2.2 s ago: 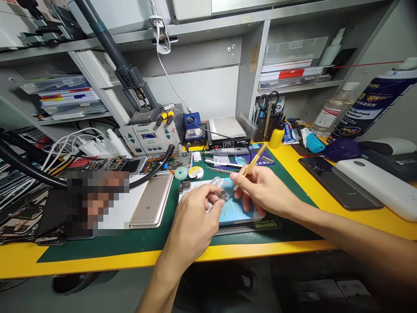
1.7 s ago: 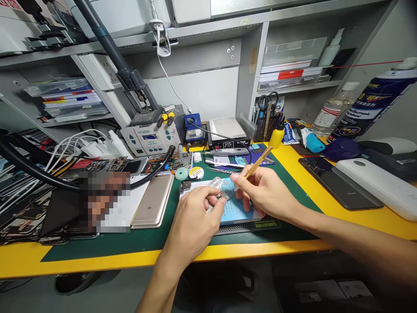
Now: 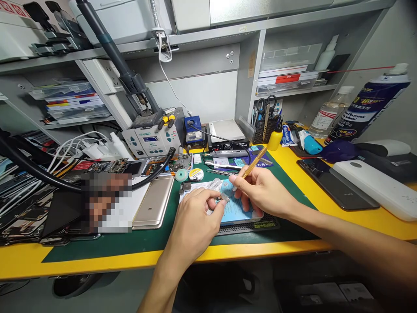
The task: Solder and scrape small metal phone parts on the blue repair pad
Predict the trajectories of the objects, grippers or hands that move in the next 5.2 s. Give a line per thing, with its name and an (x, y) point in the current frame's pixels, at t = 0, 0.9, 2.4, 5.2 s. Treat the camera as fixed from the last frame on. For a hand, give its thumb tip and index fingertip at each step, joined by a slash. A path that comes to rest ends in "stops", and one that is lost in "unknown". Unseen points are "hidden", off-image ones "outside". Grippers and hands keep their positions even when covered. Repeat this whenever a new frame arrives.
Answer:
gold-handled craft knife: (250, 170) (253, 168) (266, 165) hidden
left hand: (222, 201)/(224, 201) (221, 199)/(222, 197) (236, 223)/(231, 206) unknown
right hand: (229, 178)/(239, 193) (232, 171)/(240, 186) (242, 170)/(251, 185) unknown

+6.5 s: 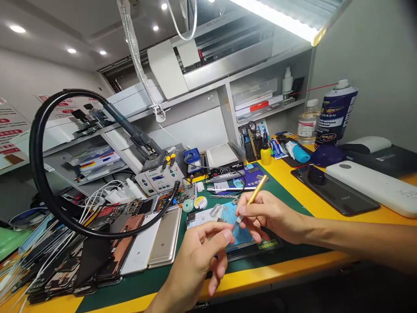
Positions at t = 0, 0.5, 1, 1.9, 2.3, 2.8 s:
gold-handled craft knife: (251, 200) (252, 199) (249, 203) (250, 210) (250, 209) (247, 205)
left hand: (233, 228)/(234, 229) (231, 231)/(226, 252) (220, 219)/(229, 233) (233, 233)/(228, 252) (231, 234)/(225, 253) (215, 233)/(222, 241)
right hand: (236, 210)/(243, 218) (238, 210)/(242, 216) (237, 211)/(242, 217) (235, 225)/(237, 229) (236, 222)/(237, 226) (236, 213)/(237, 219)

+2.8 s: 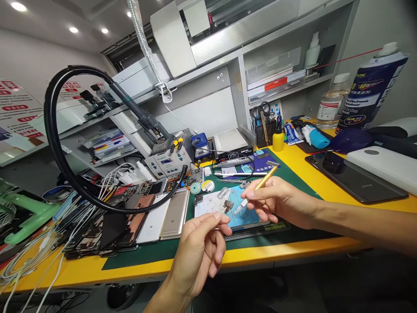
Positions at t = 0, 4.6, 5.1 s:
gold-handled craft knife: (257, 188) (260, 177) (259, 177)
right hand: (244, 195)/(246, 201) (248, 180)/(246, 189) (247, 180)/(246, 188)

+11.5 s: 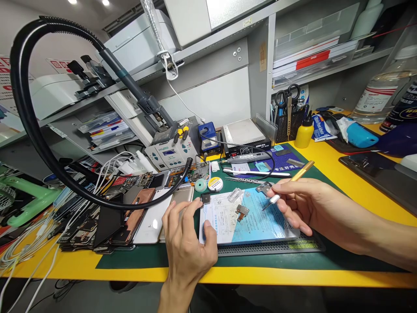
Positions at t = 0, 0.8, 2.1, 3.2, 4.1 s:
gold-handled craft knife: (289, 183) (289, 183) (290, 182) (292, 180) (299, 191)
left hand: (205, 221)/(202, 201) (205, 222)/(202, 200) (236, 219)/(237, 224) (231, 213)/(238, 216) (226, 202)/(237, 194)
right hand: (271, 186)/(270, 198) (271, 186)/(271, 199) (271, 189)/(267, 195) (267, 188)/(269, 199) (267, 195)/(265, 207)

